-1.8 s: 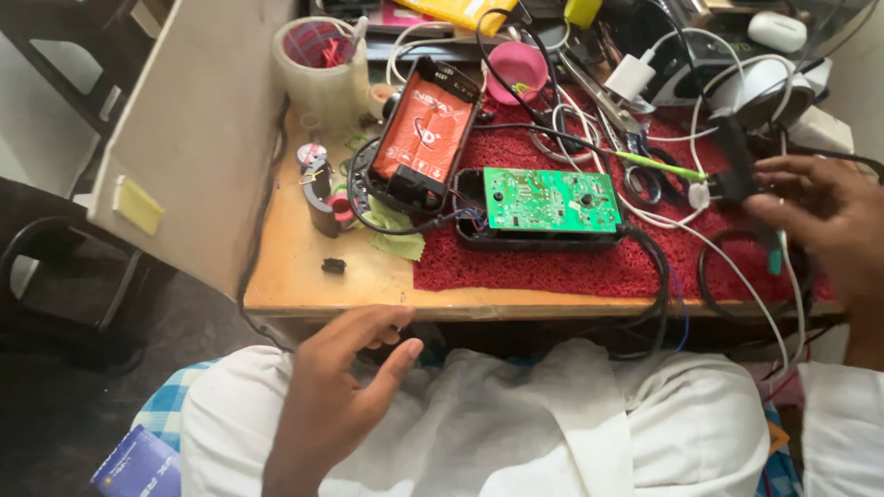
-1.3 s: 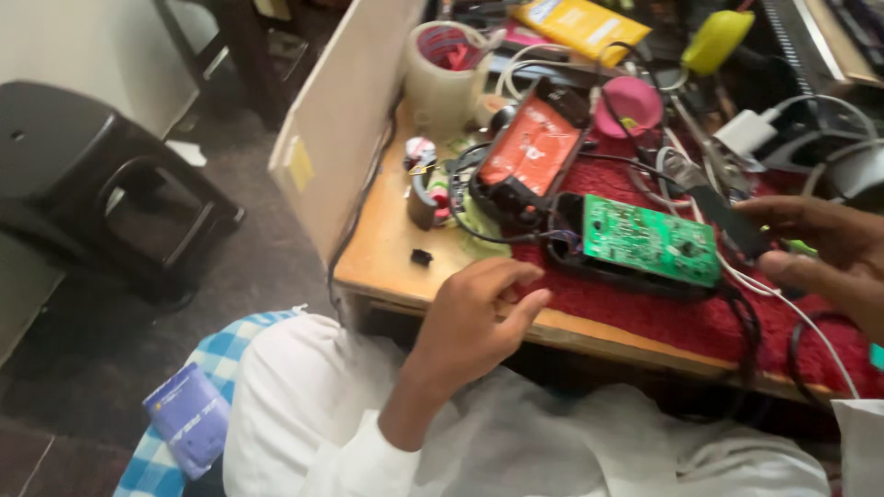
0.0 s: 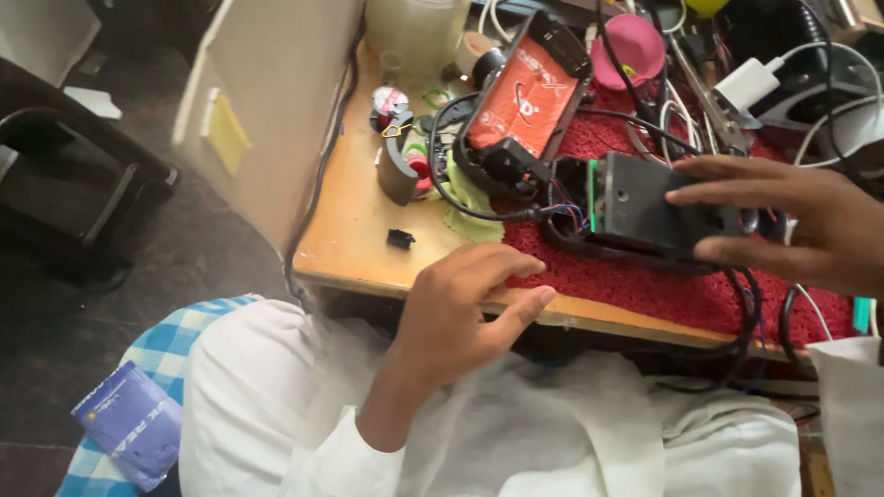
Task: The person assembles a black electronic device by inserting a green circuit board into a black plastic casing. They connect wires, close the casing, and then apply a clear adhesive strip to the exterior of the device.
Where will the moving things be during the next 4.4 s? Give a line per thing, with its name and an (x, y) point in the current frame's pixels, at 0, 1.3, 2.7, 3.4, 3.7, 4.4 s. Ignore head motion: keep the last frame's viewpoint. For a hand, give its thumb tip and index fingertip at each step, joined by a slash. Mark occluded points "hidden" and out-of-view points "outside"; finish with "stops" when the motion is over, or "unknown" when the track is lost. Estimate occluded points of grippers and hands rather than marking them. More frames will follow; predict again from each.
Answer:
flat black plastic cover plate: (663, 207) (637, 208) (655, 192) (673, 199) (681, 205) (719, 202)
left hand: (546, 295)/(534, 271) (574, 254)/(639, 99) (603, 264)/(608, 210) (637, 220)/(614, 194) (640, 229)/(631, 194) (714, 259)/(745, 151)
right hand: (706, 258)/(672, 198) (654, 258)/(621, 203) (632, 265)/(644, 216) (688, 285)/(697, 202) (687, 287)/(704, 199) (739, 269)/(755, 182)

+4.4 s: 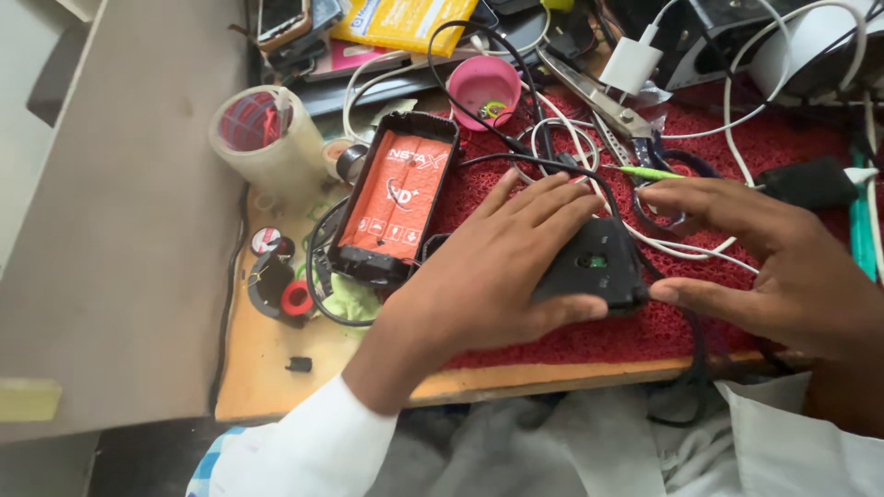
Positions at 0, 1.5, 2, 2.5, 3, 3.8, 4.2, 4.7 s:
flat black plastic cover plate: (569, 265) (579, 271) (517, 281) (515, 268) (534, 266) (526, 265) (543, 257) (519, 271)
left hand: (602, 316)/(596, 189) (610, 319)/(596, 246) (448, 366)/(429, 351) (444, 354)/(419, 334) (448, 363)/(425, 343) (461, 365)/(432, 337) (458, 370)/(434, 342) (423, 315)/(417, 302)
right hand: (661, 301)/(649, 197) (648, 299)/(629, 246) (517, 330)/(476, 273) (532, 319)/(493, 264) (537, 316)/(499, 245) (545, 317)/(499, 257) (558, 308)/(521, 242) (523, 328)/(480, 231)

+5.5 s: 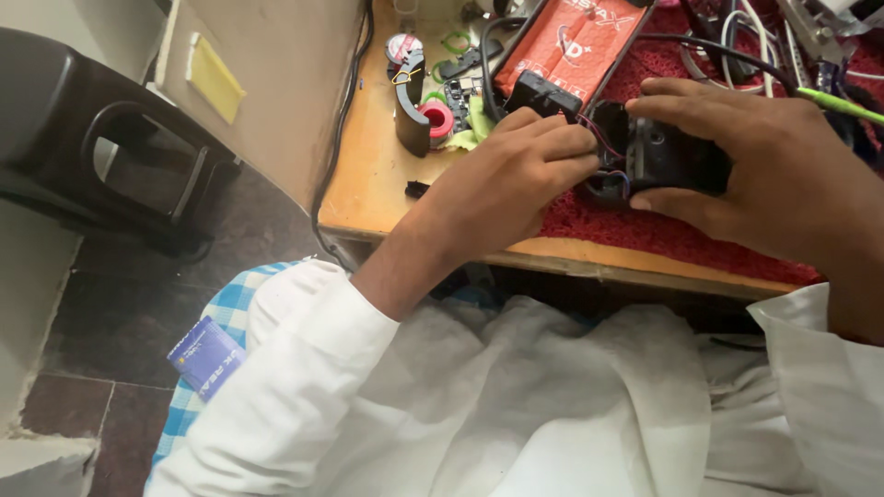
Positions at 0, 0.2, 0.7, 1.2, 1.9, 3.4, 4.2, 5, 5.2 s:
flat black plastic cover plate: (691, 155) (694, 157) (701, 164) (735, 152) (742, 157) (741, 163) (757, 162) (695, 150) (683, 147)
thick black power cord: hidden hidden hidden hidden hidden (856, 252) (877, 269) (882, 278) (858, 240)
left hand: (549, 195)/(591, 164) (553, 194)/(592, 163) (568, 175)/(585, 154) (568, 179)/(578, 158) (575, 192)/(578, 171) (704, 234)/(809, 105) (717, 234)/(826, 100) (721, 230)/(804, 209) (711, 233)/(792, 213)
right hand: (643, 207)/(637, 104) (644, 207)/(646, 102) (623, 216)/(621, 125) (611, 216)/(600, 164) (611, 225)/(599, 173) (779, 222)/(769, 222) (805, 218)/(777, 218) (798, 218)/(788, 228) (791, 259)/(774, 239)

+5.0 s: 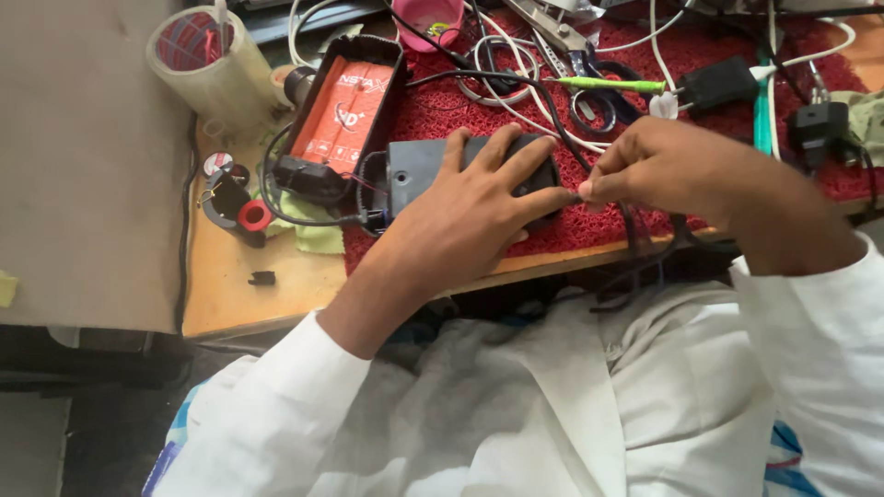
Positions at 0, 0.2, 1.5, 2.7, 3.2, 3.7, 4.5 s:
thick black power cord: (628, 228) (594, 204) (608, 227) (608, 227) (608, 227) (608, 227) (721, 184)
thin black cable with blue wire ends: (518, 79) (518, 79) (533, 86) (526, 48) (531, 57) stops
right hand: (589, 188)/(597, 195) (596, 224)/(589, 209) (640, 309)/(643, 300) (805, 164)/(822, 158) (627, 309)/(630, 287) (547, 292)/(534, 291) (787, 329)/(775, 325)

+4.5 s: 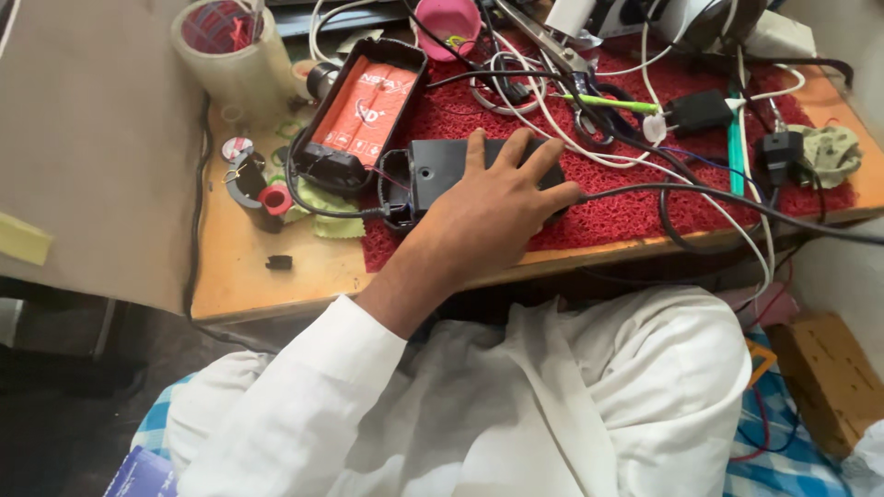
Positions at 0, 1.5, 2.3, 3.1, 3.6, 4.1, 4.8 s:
flat black plastic cover plate: (477, 173) (470, 183) (470, 183) (376, 184) (377, 189) (331, 219) (331, 219)
black casing shell with orange lining: (363, 113) (363, 113) (363, 113) (363, 113) (363, 113) (363, 113) (399, 100)
thick black power cord: (718, 196) (633, 304) (609, 217) stops
left hand: (523, 223)/(576, 185) (391, 259)/(379, 222) (393, 249)/(383, 216) (412, 253)/(404, 217) (406, 257)/(404, 224) (403, 257)/(404, 225) (381, 259)/(370, 242)
right hand: (762, 332)/(751, 329) (593, 220)/(564, 199) (563, 219)/(566, 154) (447, 242)/(416, 134) (470, 228)/(432, 143) (436, 110)/(360, 54) (412, 69)/(378, 43)

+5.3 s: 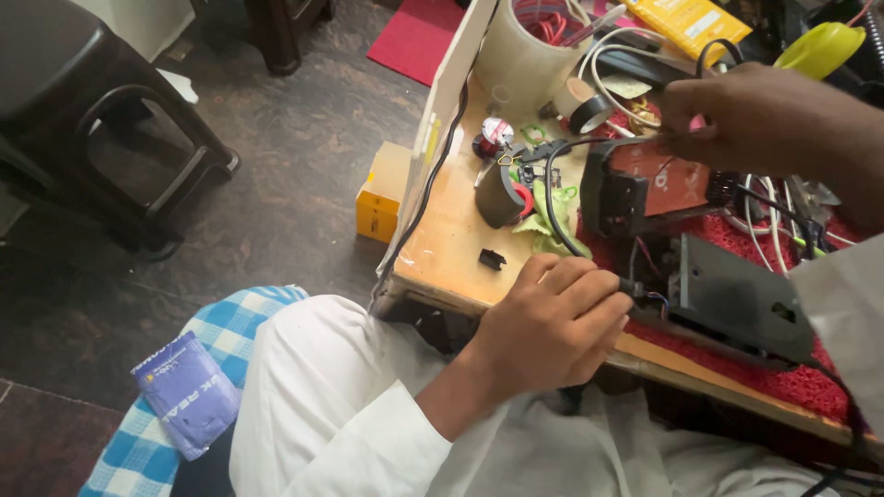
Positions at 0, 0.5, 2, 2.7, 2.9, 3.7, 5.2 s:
black casing shell with orange lining: (660, 182) (701, 221) (705, 274) (681, 274) (681, 277) (696, 281) (699, 278)
left hand: (618, 324)/(619, 302) (624, 329)/(620, 300) (631, 335)/(637, 267) (632, 324)/(695, 231) (633, 330)/(691, 234) (626, 320)/(695, 243) (654, 328)/(695, 210)
right hand: (675, 154)/(679, 136) (754, 257)/(732, 199) (724, 347)/(729, 244) (660, 321)/(712, 250) (661, 316)/(701, 266) (662, 319)/(716, 284) (687, 331)/(723, 244)

